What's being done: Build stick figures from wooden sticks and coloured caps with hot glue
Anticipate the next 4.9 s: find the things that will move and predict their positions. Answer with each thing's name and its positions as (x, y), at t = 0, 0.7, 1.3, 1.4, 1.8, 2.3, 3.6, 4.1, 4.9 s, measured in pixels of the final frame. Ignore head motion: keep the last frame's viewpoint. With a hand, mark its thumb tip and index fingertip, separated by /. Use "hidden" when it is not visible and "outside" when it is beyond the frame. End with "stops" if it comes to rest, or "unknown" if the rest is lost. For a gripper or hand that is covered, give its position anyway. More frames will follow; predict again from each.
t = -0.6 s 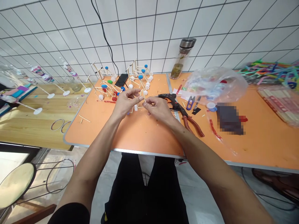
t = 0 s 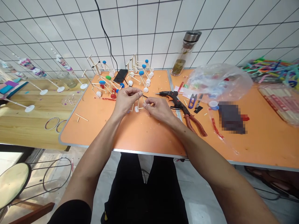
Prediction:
left hand: (148, 93)/(141, 93) (144, 94)/(140, 96) (144, 97)/(143, 99) (145, 98)/(144, 100) (145, 99)/(145, 101) (149, 99)/(145, 101) stops
right hand: (144, 104)/(146, 108) (144, 111)/(143, 108) (146, 105)/(144, 103) stops

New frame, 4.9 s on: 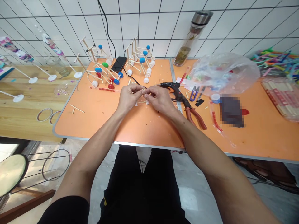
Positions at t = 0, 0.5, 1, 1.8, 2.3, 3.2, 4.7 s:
right hand: (144, 96)/(143, 98) (144, 95)/(144, 97) (152, 91)/(147, 91) (153, 91)/(147, 92) (153, 92)/(147, 92) (153, 92)/(147, 92) (156, 85)/(159, 95)

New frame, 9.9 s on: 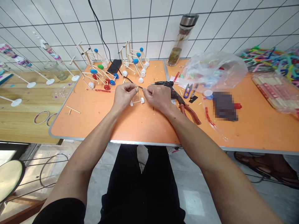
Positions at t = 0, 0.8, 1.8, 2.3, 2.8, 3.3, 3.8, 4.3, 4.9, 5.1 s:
triangular wooden stick frame with white caps: (137, 98) (137, 98) (134, 94) (130, 87) (132, 87) (136, 84) (139, 82) (146, 82) stops
left hand: (138, 89)/(137, 90) (138, 89)/(137, 90) (133, 83)/(131, 85) (122, 74)/(120, 79) (124, 75)/(121, 82) (129, 73)/(125, 80) (131, 71)/(129, 83) (138, 83)/(135, 88) (144, 90)/(140, 94) (145, 90)/(140, 94)
right hand: (144, 90)/(148, 97) (144, 90)/(148, 97) (144, 89)/(151, 96) (140, 91)/(142, 93) (134, 91)/(137, 94) (137, 86)/(141, 91) (144, 84)/(146, 89) (151, 79)/(152, 84) stops

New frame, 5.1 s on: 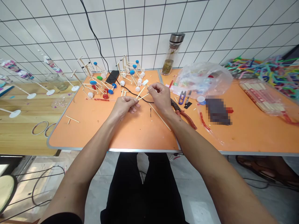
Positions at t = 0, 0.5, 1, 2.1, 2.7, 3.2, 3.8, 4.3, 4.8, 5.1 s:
triangular wooden stick frame with white caps: (144, 93) (144, 93) (144, 93) (144, 94) (144, 93) (140, 91) (143, 85) (140, 87) (138, 88) (136, 90)
left hand: (142, 98)/(138, 103) (141, 99)/(137, 103) (141, 99)/(137, 104) (138, 100)/(136, 103) (139, 100)/(136, 103) (133, 97)/(134, 100) (130, 80)/(130, 94) (137, 94)/(133, 89) (134, 90)/(130, 87) (137, 89)/(131, 86)
right hand: (148, 87)/(149, 92) (149, 88)/(150, 92) (149, 88)/(150, 93) (147, 90)/(149, 92) (146, 91)/(149, 93) (143, 95)/(142, 88) (140, 88)/(146, 92) (139, 91)/(142, 94) (136, 95)/(140, 98) (133, 99)/(139, 100)

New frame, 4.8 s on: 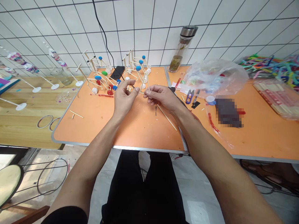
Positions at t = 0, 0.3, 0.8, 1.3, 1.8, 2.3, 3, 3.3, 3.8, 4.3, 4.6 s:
triangular wooden stick frame with white caps: (145, 84) (142, 87) (142, 88) (140, 93) (138, 91) (138, 90) (139, 90) (138, 92) (141, 101) (142, 106) (143, 106)
left hand: (140, 87)/(136, 83) (145, 85)/(138, 82) (144, 83)/(136, 80) (141, 83)/(135, 86) (133, 77)/(127, 85) (127, 69)/(127, 83) (133, 79)/(127, 84) (133, 80)/(128, 85) (139, 89)/(136, 92) (142, 94)/(141, 96) (143, 96)/(141, 96)
right hand: (143, 92)/(147, 95) (140, 96)/(145, 97) (138, 96)/(143, 97) (139, 100)/(142, 95) (138, 98)/(141, 95) (142, 93)/(145, 94) (141, 94)/(145, 96) (139, 100)/(142, 94) (141, 97)/(144, 89) (141, 102)/(140, 101) (141, 102)/(141, 101)

